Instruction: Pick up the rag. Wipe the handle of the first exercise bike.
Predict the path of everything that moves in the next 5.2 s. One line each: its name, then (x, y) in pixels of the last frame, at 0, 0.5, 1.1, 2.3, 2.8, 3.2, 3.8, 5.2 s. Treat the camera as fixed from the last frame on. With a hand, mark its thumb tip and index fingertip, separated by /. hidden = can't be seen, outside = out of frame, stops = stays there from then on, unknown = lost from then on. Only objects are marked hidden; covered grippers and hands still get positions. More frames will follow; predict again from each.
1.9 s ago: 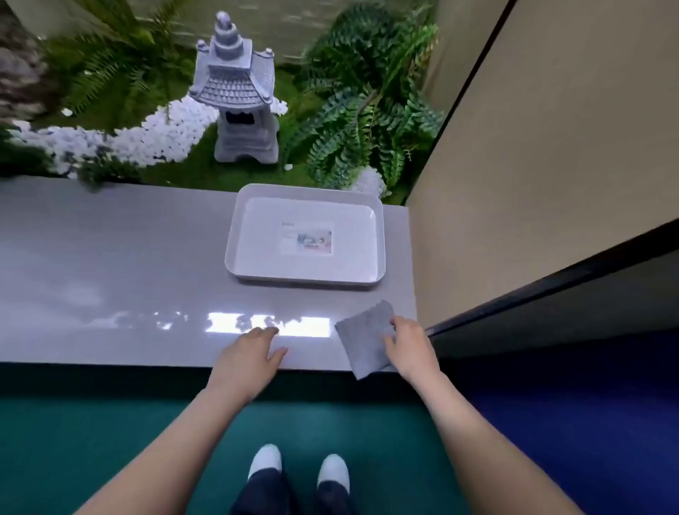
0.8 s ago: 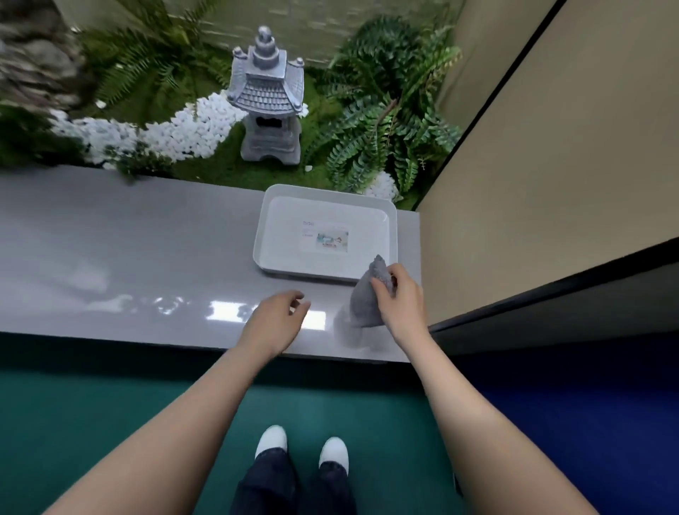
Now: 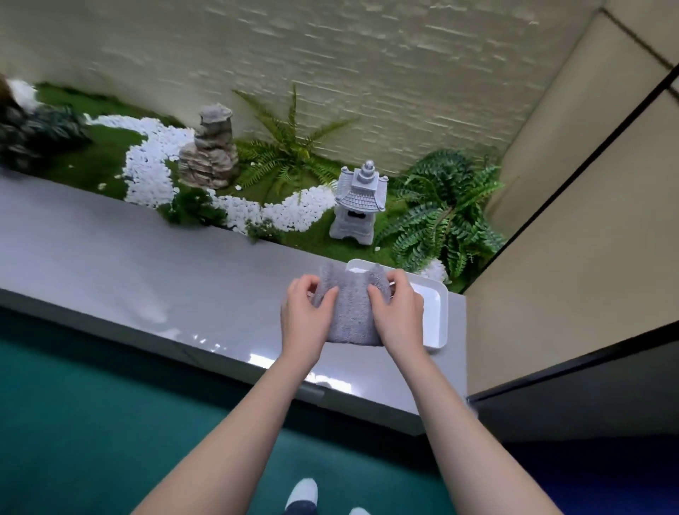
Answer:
grey rag: (351, 305) (317, 366) outside hidden hidden hidden hidden hidden
left hand: (334, 286)/(327, 292) (320, 369)/(316, 351) outside unknown
right hand: (372, 285)/(379, 284) (313, 345)/(316, 342) outside unknown

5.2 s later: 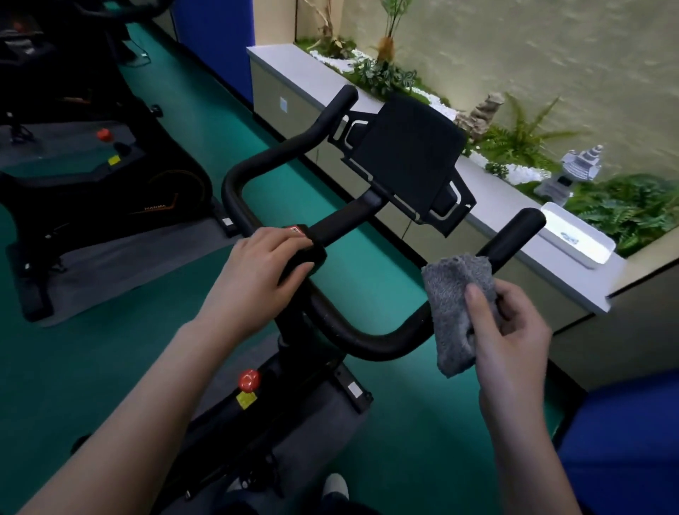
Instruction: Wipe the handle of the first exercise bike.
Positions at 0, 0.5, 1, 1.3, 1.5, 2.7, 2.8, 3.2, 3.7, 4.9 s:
grey rag: (458, 312) (300, 281) (347, 309) (326, 293) (338, 311) (296, 318) (312, 338) (285, 371) (276, 326) (355, 354)
left hand: (309, 264)/(308, 240) (276, 262)/(286, 241) (277, 270)/(285, 239) (276, 270)/(284, 239) (276, 269)/(283, 240) (266, 267)/(281, 241) (266, 267)/(281, 242) (270, 282)/(285, 246) (268, 282)/(285, 246) (325, 328)/(335, 303)
right hand: (471, 285)/(466, 284) (296, 267)/(307, 257) (351, 292)/(352, 281) (316, 274)/(310, 268) (337, 288)/(337, 277) (306, 325)/(312, 313) (321, 344)/(328, 334) (296, 363)/(305, 365) (293, 311)/(292, 299) (355, 348)/(373, 337)

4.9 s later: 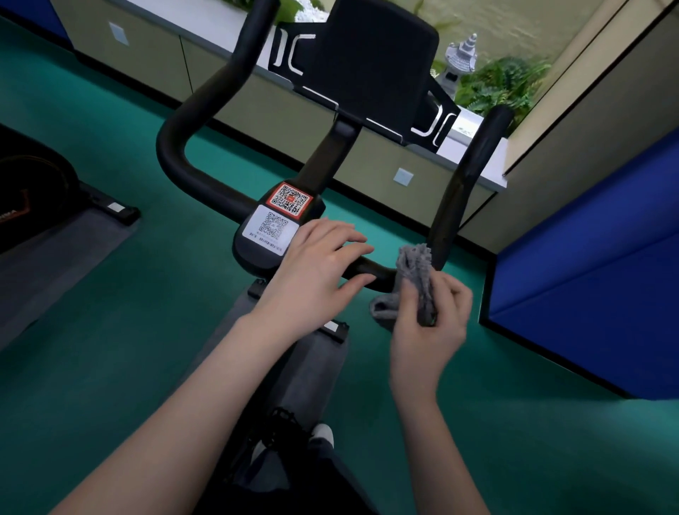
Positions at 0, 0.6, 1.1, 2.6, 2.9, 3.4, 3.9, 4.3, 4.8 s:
grey rag: (408, 287) (407, 276) (391, 261) (481, 232) (466, 222) (451, 212) (458, 200) (473, 208) (451, 266)
left hand: (367, 275)/(364, 248) (366, 277)/(360, 252) (363, 283)/(356, 252) (453, 266)/(428, 243) (450, 264)/(432, 244) (457, 266)/(433, 247) (455, 265)/(434, 248) (451, 267)/(432, 253) (450, 265)/(430, 253)
right hand: (407, 282)/(420, 266) (413, 268)/(414, 248) (378, 246)/(372, 240) (484, 238)/(492, 219) (471, 218)/(468, 204) (452, 200)/(443, 193) (459, 192)/(451, 181) (476, 212)/(479, 193) (451, 258)/(454, 252)

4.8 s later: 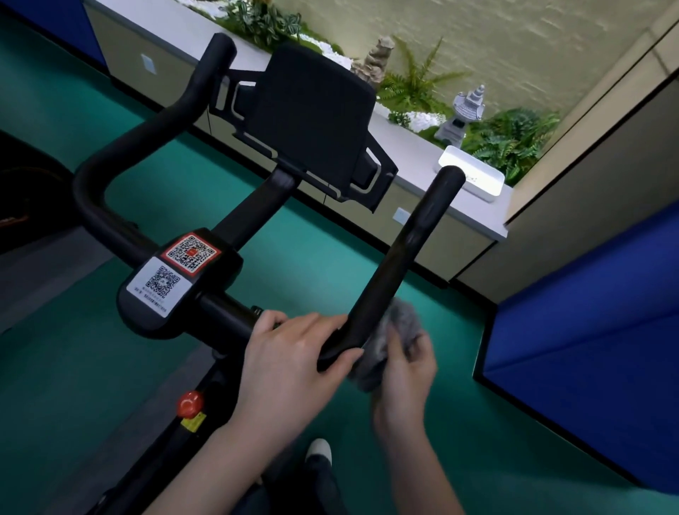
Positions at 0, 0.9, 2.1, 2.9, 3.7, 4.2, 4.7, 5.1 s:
grey rag: (387, 340) (364, 355) (350, 289) (397, 251) (469, 181) (460, 199) (484, 185) (475, 171)
left hand: (362, 348)/(349, 328) (364, 347)/(351, 325) (367, 350)/(342, 333) (396, 296)/(372, 267) (405, 278)/(397, 248) stops
right hand: (390, 329)/(392, 323) (360, 329)/(352, 322) (332, 288)/(325, 277) (394, 241)/(381, 234) (480, 181)/(481, 161) (471, 200)/(476, 179) (486, 175)/(488, 158) (473, 164)/(467, 149)

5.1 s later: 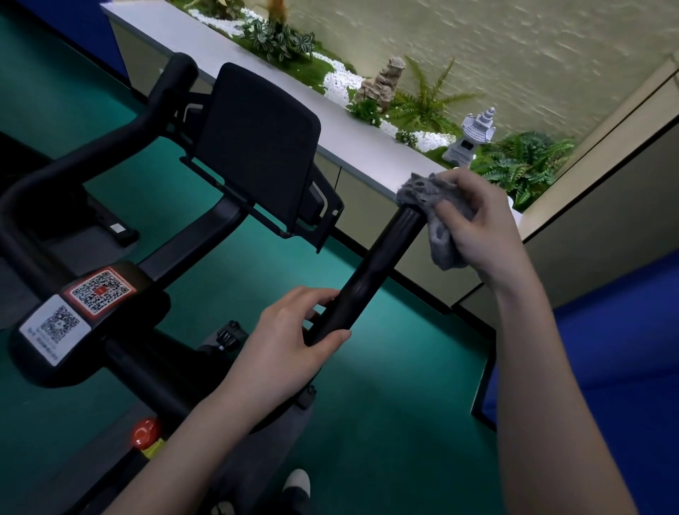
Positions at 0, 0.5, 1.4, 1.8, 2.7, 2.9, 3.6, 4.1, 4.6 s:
grey rag: (436, 212) (430, 242) (388, 325) (391, 292) (371, 225) (389, 206) (427, 346) (457, 493) outside
left hand: (349, 331)/(348, 295) (348, 332)/(346, 295) (349, 332)/(344, 295) (353, 334)/(339, 296) (347, 329)/(328, 311) (346, 328)/(328, 311) (347, 333)/(333, 302) (404, 465)/(402, 395) outside/(492, 499)
right hand: (436, 203)/(425, 187) (431, 223)/(432, 216) (389, 305)/(390, 303) (385, 277)/(379, 261) (379, 208)/(368, 204) (400, 184)/(388, 176) (428, 321)/(428, 309) (458, 468)/(463, 454) outside

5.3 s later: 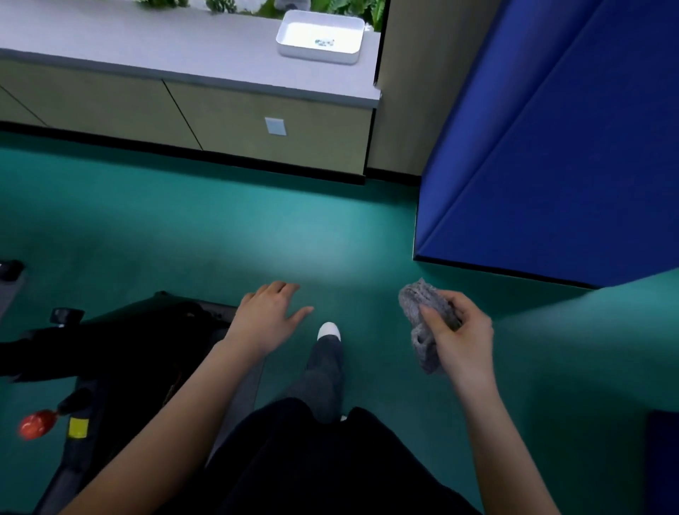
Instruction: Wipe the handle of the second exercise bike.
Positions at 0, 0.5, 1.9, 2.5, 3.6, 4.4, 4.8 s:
grey rag: (426, 322) (374, 155) outside outside outside outside outside
left hand: (311, 305)/(296, 282) (301, 178)/(288, 167) (172, 57)/(155, 64) (95, 64)/(79, 81) outside outside outside
right hand: (423, 308)/(425, 299) (370, 144)/(367, 136) outside outside outside outside outside

